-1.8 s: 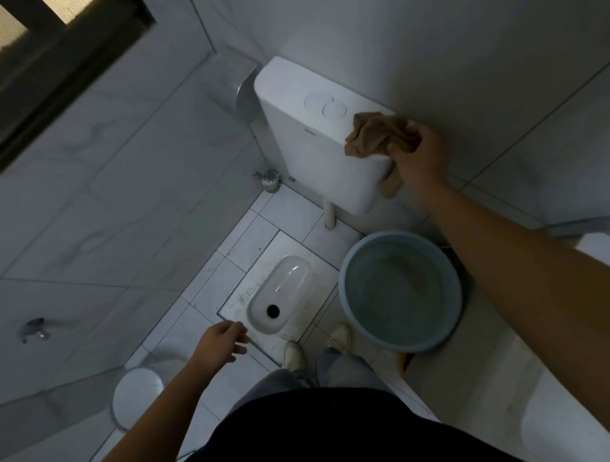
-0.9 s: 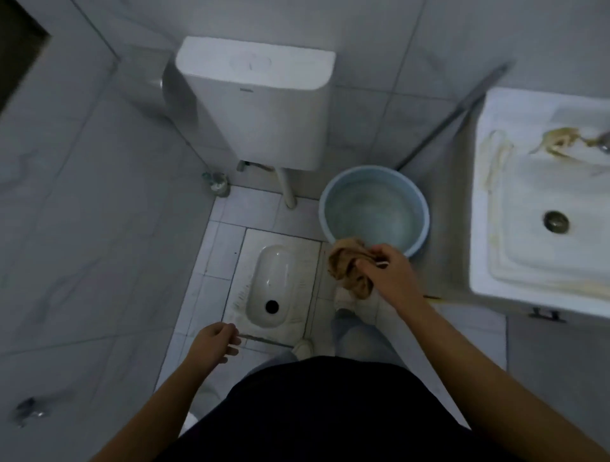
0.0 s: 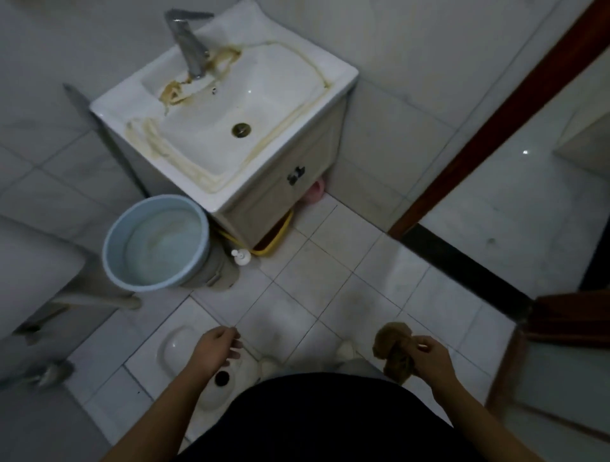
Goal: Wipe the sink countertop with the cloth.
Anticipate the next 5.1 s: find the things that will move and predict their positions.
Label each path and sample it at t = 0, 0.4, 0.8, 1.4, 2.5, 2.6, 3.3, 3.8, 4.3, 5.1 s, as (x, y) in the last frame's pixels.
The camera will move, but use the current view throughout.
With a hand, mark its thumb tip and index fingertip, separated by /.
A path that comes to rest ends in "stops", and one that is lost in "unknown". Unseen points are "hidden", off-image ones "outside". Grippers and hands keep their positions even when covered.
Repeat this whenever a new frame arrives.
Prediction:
brown cloth: (394, 349) (410, 273) (419, 229) (377, 159) (217, 94) (214, 97) (176, 80) (160, 90) (164, 103) (169, 104)
left hand: (232, 331)/(239, 342) (261, 313)/(266, 325) (286, 237)/(289, 248) (275, 182)/(283, 192) (167, 168)/(179, 170) (159, 172)/(168, 170) (164, 164)/(166, 173) (168, 166)/(159, 171) (183, 160)/(165, 161) (181, 160)/(166, 161)
right hand: (402, 346)/(405, 347) (418, 271)/(419, 270) (426, 226)/(428, 227) (381, 155)/(383, 154) (217, 84)/(216, 83) (213, 86)/(212, 86) (175, 69)/(174, 67) (173, 91)/(163, 80) (176, 108)/(163, 94) (182, 105)/(169, 94)

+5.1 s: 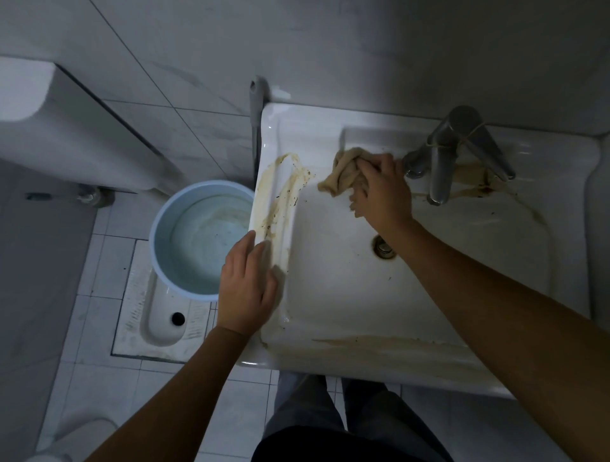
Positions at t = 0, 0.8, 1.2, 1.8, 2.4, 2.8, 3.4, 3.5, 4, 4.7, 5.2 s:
brown cloth: (347, 172) (315, 208) (289, 161) (271, 213) (294, 221) (311, 181) (340, 176) (335, 174) (281, 238) (271, 280) (292, 332)
left hand: (274, 270)/(264, 245) (272, 270)/(263, 246) (265, 296)/(252, 269) (265, 301)/(251, 272) (265, 302)/(252, 275) (264, 301)/(252, 275) (265, 299)/(252, 274) (265, 300)/(252, 275) (265, 301)/(252, 274) (253, 301)/(248, 279) (239, 354)/(230, 326)
right hand: (356, 189)/(359, 162) (318, 220)/(310, 198) (287, 167)/(291, 142) (279, 223)/(268, 197) (298, 231)/(293, 207) (313, 182)/(313, 166) (339, 178)/(337, 158) (335, 180)/(334, 161) (286, 251)/(276, 229) (275, 291)/(266, 264) (295, 344)/(282, 322)

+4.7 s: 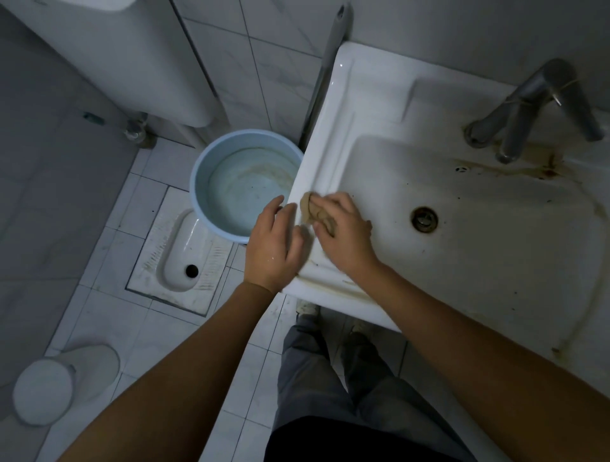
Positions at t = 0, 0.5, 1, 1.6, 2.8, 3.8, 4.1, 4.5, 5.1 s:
brown cloth: (315, 213) (329, 264) (314, 276) (318, 270) (365, 283) (467, 314) (471, 315) (511, 336) (530, 338)
left hand: (297, 227)/(293, 208) (273, 274)/(269, 248) (273, 277)/(271, 248) (278, 270)/(278, 238) (296, 272)/(298, 244) (332, 284)/(326, 268) (355, 287)/(348, 266) (428, 323)/(421, 297) (430, 326)/(425, 301)
right hand: (317, 225)/(314, 198) (330, 275)/(321, 253) (316, 293)/(304, 269) (315, 283)/(308, 258) (355, 291)/(356, 280) (467, 333)/(474, 318) (452, 324)/(454, 314) (508, 361)/(509, 350) (518, 361)/(517, 344)

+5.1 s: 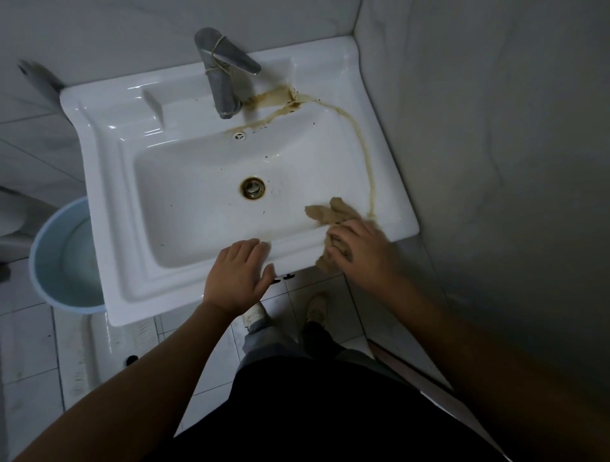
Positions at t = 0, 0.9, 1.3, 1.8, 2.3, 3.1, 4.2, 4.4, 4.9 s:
brown cloth: (333, 227) (353, 171) (325, 108) (298, 99) (280, 102) (277, 118) (224, 139) (207, 151) (188, 149)
left hand: (268, 266)/(262, 250) (290, 249)/(280, 243) (292, 248)/(282, 243) (292, 247)/(283, 242) (291, 246)/(282, 242) (255, 243)/(247, 236) (195, 265)/(191, 265) (195, 264)/(192, 265) (187, 263)/(186, 256)
right hand: (333, 248)/(332, 236) (355, 195)/(363, 159) (324, 123)/(333, 97) (297, 115)/(300, 94) (282, 123)/(284, 80) (278, 130)/(275, 90) (225, 146)/(230, 123) (216, 148)/(207, 123) (194, 140)/(188, 123)

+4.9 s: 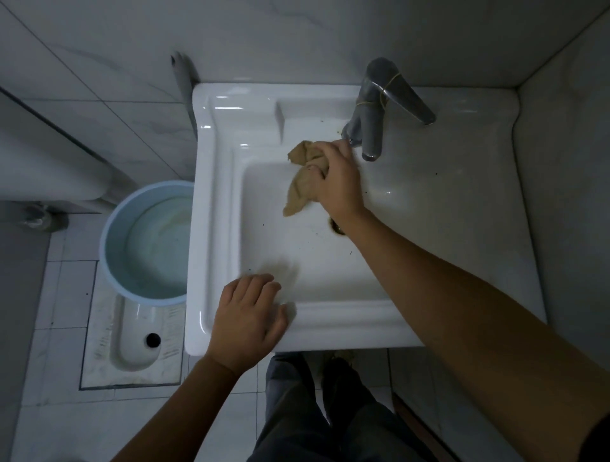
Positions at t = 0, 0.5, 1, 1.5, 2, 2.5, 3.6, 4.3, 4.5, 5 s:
brown cloth: (305, 175) (313, 145) (297, 147) (302, 130) (278, 228) (305, 221) (477, 279) (473, 284) (462, 290) (291, 313)
left hand: (282, 306)/(276, 293) (248, 291)/(242, 275) (248, 290)/(243, 276) (247, 291)/(242, 276) (245, 289)/(240, 276) (245, 289)/(241, 276) (335, 328)/(323, 304) (352, 334)/(336, 313) (352, 336)/(336, 313) (253, 341)/(241, 317)
right hand: (315, 168)/(314, 148) (311, 163)/(319, 130) (297, 178)/(293, 142) (299, 171)/(294, 136) (268, 246)/(268, 228) (301, 218)/(309, 203) (472, 292)/(491, 265) (475, 289)/(502, 259) (470, 302)/(490, 285) (297, 326)/(314, 302)

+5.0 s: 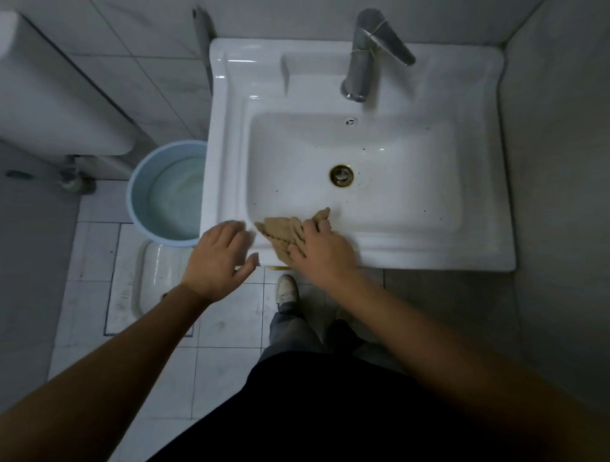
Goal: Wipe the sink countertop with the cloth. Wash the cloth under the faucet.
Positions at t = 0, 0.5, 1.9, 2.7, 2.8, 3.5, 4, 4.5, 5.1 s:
brown cloth: (288, 234) (303, 236) (391, 167) (387, 144) (383, 147) (350, 152) (336, 142) (337, 147) (344, 144)
left hand: (255, 256)/(246, 239) (254, 254)/(245, 240) (341, 132)/(328, 122) (405, 36)/(387, 10) (391, 38)/(377, 2) (335, 150)/(335, 150) (333, 98)/(325, 107) (308, 141)/(305, 149) (328, 131)/(337, 151)
right hand: (292, 243)/(308, 228) (313, 245)/(324, 228) (395, 165)/(404, 173) (392, 141)/(399, 153) (388, 143)/(393, 154) (357, 135)/(353, 139) (347, 137)/(358, 143) (349, 148)/(364, 155) (354, 122)/(348, 128)

